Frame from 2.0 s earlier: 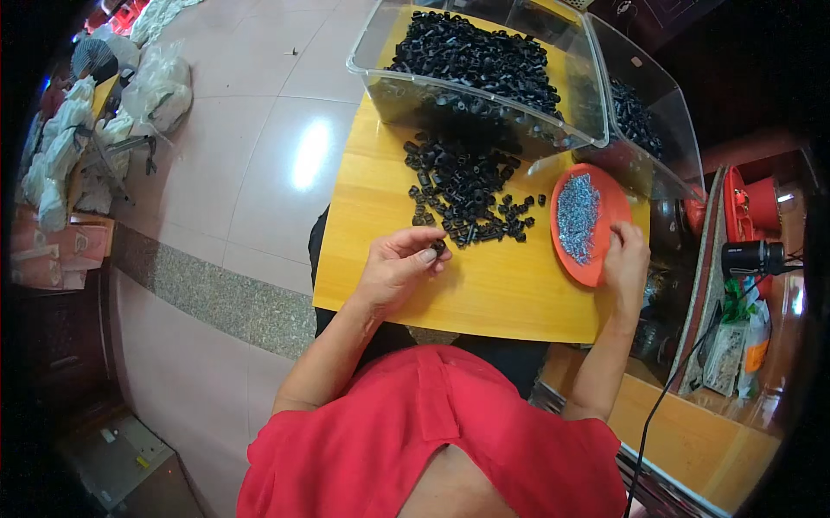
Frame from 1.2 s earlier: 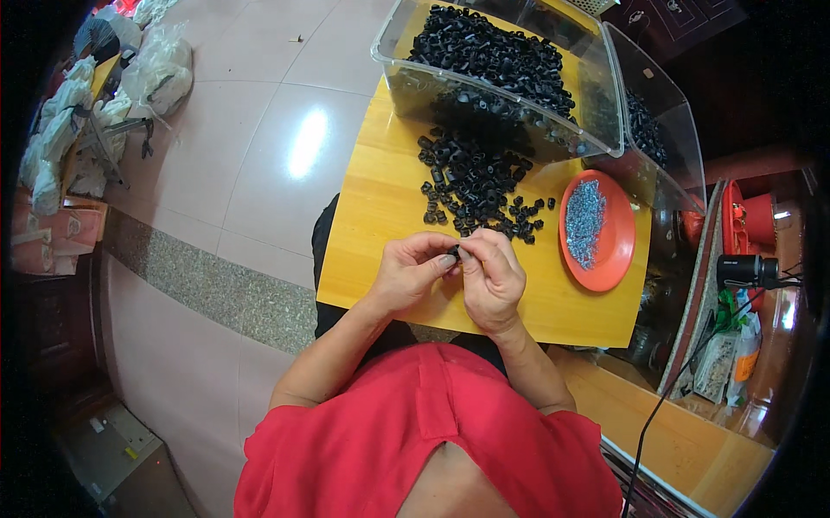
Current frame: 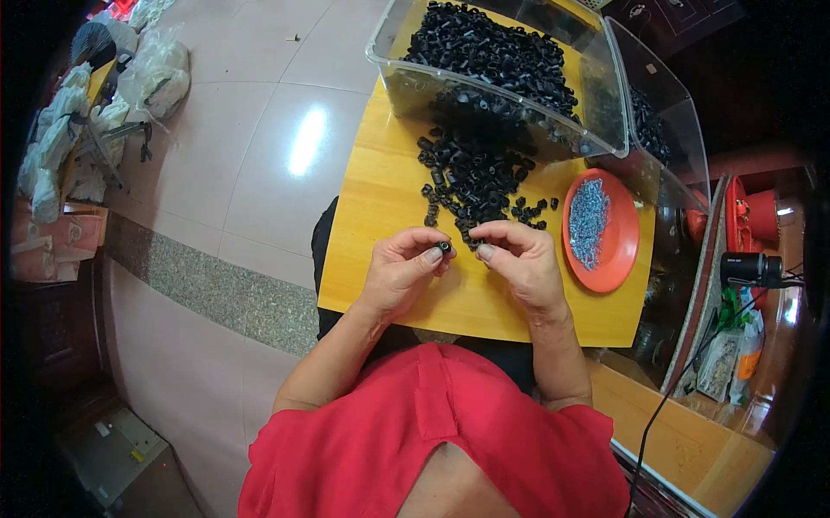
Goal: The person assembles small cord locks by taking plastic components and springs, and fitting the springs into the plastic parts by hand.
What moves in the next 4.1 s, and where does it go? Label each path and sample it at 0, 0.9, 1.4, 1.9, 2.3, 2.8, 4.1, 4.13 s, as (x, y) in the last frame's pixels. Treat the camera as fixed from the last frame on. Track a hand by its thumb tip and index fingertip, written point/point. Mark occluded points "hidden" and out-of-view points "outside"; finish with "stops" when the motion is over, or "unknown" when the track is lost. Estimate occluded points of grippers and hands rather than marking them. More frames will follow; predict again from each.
black plastic cord lock body: (444, 247) (453, 258) (458, 263) (460, 271) (456, 262) hidden hidden hidden
black plastic cord lock plunger: (475, 243) (465, 258) (463, 263) (464, 271) hidden hidden hidden hidden
left hand: (437, 253)/(442, 239) (451, 262)/(453, 251) (451, 269)/(457, 260) (450, 273)/(457, 267) (449, 267)/(455, 259) (451, 260)/(452, 232) (432, 178)/(424, 171) (432, 176)/(423, 170)
right hand: (483, 250)/(474, 234) (473, 259)/(471, 253) (472, 263)/(471, 259) (467, 275)/(468, 266) (458, 267)/(463, 261) (681, 164)/(688, 162) (606, 253)/(604, 247) (606, 253)/(604, 247)

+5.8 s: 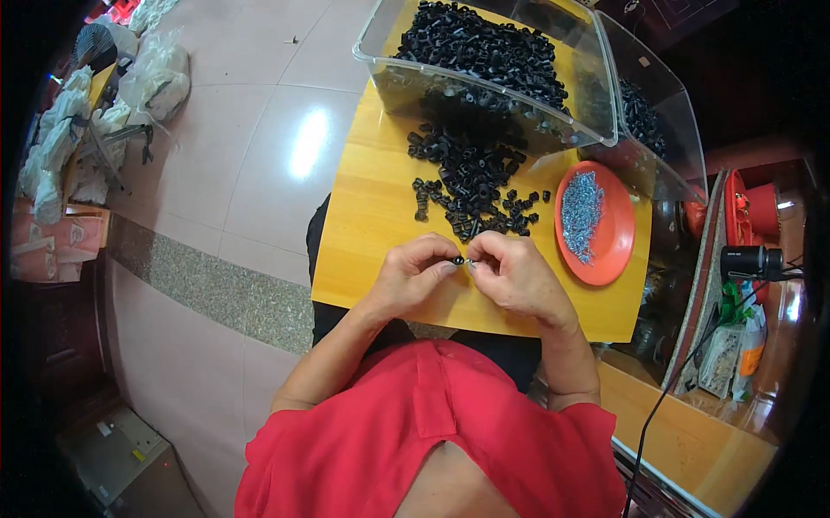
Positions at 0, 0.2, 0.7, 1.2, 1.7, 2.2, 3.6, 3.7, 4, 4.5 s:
black plastic cord lock body: (458, 260) (462, 263) (454, 259) (452, 261) (443, 249) hidden (446, 256) stops
small metal spring: (469, 263) (467, 263) (455, 258) (450, 253) (444, 248) hidden hidden hidden hidden hidden
left hand: (451, 267)/(456, 256) (454, 268)/(459, 258) (450, 265)/(460, 248) (447, 268)/(459, 253) (441, 257)/(444, 242) unknown
right hand: (479, 267)/(478, 259) (477, 269)/(477, 257) (549, 236)/(550, 216) (563, 229)/(566, 217) (475, 239)/(474, 236) (466, 238)/(466, 234) (463, 257)/(465, 249) (467, 254)/(471, 247) (464, 257)/(468, 252) (460, 255)/(463, 251)

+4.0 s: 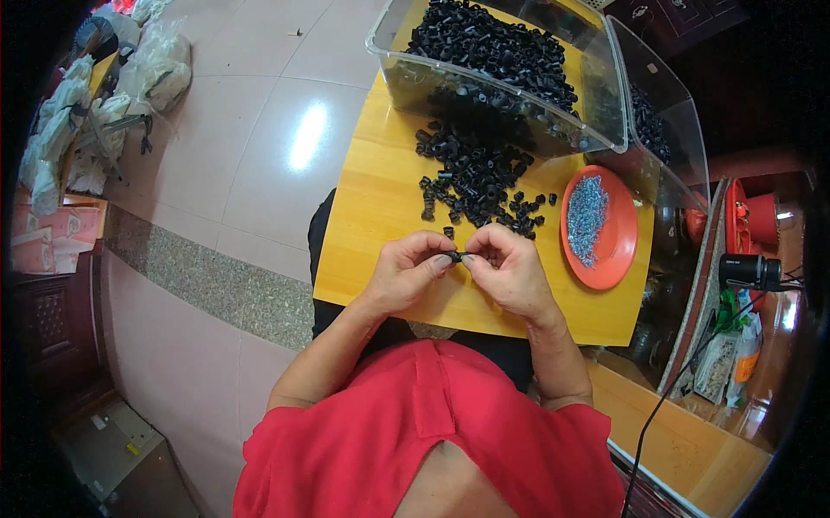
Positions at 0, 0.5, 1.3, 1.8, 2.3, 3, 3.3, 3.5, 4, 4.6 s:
black plastic cord lock body: hidden hidden hidden hidden hidden hidden hidden (483, 208) (455, 249) (423, 237)
small metal spring: hidden hidden hidden hidden hidden hidden (564, 257) (520, 258) (466, 254) hidden
left hand: (448, 260)/(452, 250) (446, 261)/(452, 255) (438, 263)/(444, 254) (448, 263)/(449, 233) (443, 263)/(446, 240) (478, 198)/(491, 183) (481, 199)/(493, 191) (480, 215)/(480, 203) (446, 251)/(451, 237) (415, 240)/(420, 228)
right hand: (469, 258)/(473, 253) (465, 257)/(468, 253) (450, 267)/(456, 265) (676, 175)/(680, 172) (620, 255)/(619, 250) (613, 262)/(616, 259) (569, 265)/(570, 260) (526, 263)/(525, 253) (474, 255)/(476, 250) (474, 250)/(476, 233)

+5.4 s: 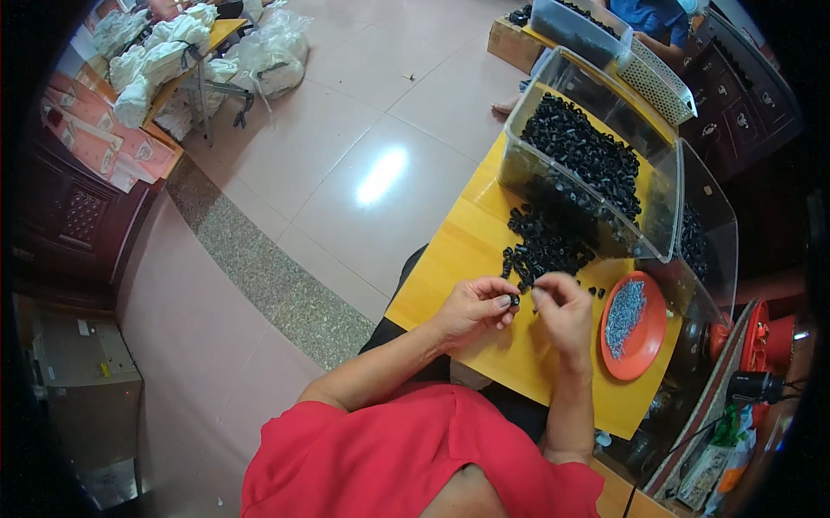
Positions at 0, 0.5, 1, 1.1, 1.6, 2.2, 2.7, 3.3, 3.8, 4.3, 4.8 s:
black plastic cord lock plunger: hidden (538, 288) (538, 289) (536, 289) (527, 295) (524, 303) hidden hidden hidden hidden hidden
left hand: (505, 297)/(513, 289) (511, 290)/(518, 282) (514, 292)/(520, 282) (515, 293)/(521, 283) (517, 298)/(523, 289) (515, 304)/(521, 298) (514, 304)/(521, 298) (512, 289)/(519, 273) stops
right hand: (536, 291)/(537, 284) (543, 290)/(538, 281) (543, 291)/(544, 283) (541, 293)/(541, 287) (532, 297)/(534, 297) (533, 304)/(534, 302) (524, 307)/(524, 306) (644, 276)/(639, 272) (647, 337)/(651, 333) (621, 342)/(623, 335) (578, 353)/(583, 347)

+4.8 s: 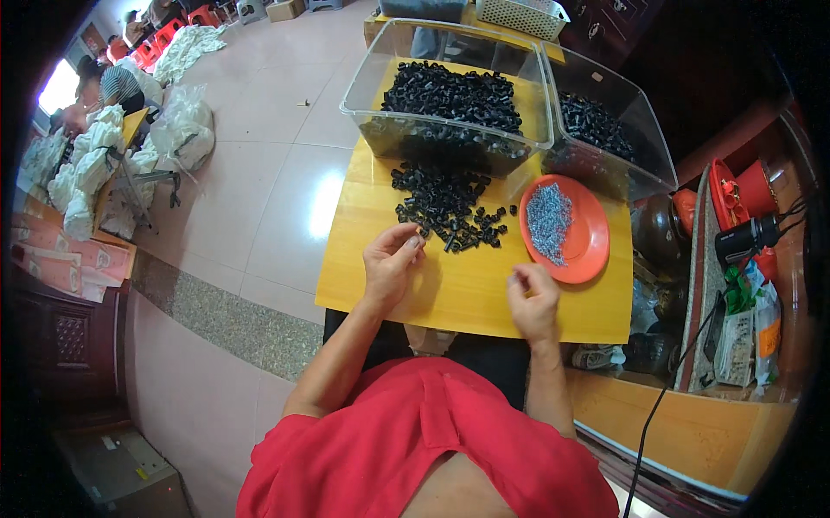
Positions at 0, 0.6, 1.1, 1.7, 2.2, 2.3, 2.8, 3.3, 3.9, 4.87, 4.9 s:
small metal spring: (515, 271) (484, 284) (483, 285) (483, 283) (469, 242) (445, 229) (408, 231) (429, 225) (417, 224) (408, 225) (410, 224)
left hand: (418, 240)/(418, 227) (440, 202)/(428, 171) (431, 231)/(420, 189) (414, 251)/(392, 191) (405, 195)/(406, 190) (404, 193)/(405, 189) (401, 193)/(400, 185) (401, 226)/(404, 217) (410, 234)/(413, 221) (401, 228)/(401, 221) (401, 227)/(401, 221)
right hand: (518, 277)/(520, 269) (487, 291)/(489, 283) (486, 292)/(488, 284) (487, 290)/(488, 281) (472, 249)/(471, 241) (448, 238)/(447, 231) (412, 235)/(409, 230) (433, 225)/(431, 219) (424, 225)/(422, 222) stops

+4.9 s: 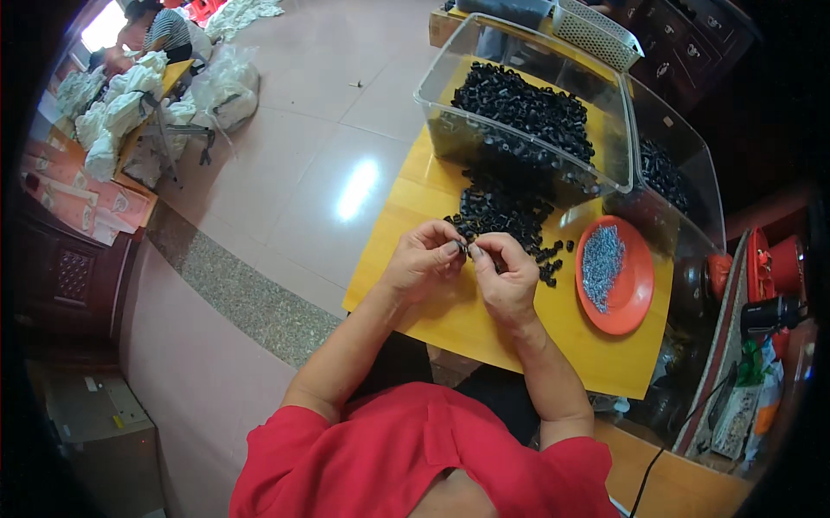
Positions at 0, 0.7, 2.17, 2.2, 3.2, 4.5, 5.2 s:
black plastic cord lock body: (462, 247) (461, 246) (469, 248) (468, 246) (473, 255) (474, 269) hidden
black plastic cord lock plunger: hidden hidden hidden hidden (489, 257) (479, 271) hidden
left hand: (457, 245)/(457, 238) (456, 245)/(455, 239) (463, 250)/(467, 242) (462, 249)/(466, 241) (465, 252)/(470, 245) (470, 270)/(472, 264) (454, 245)/(457, 228)
right hand: (476, 251)/(478, 245) (479, 252)/(479, 235) (506, 240)/(503, 236) (506, 241)/(504, 237) (495, 259)/(488, 248) (480, 275)/(484, 267) (634, 208)/(635, 206)

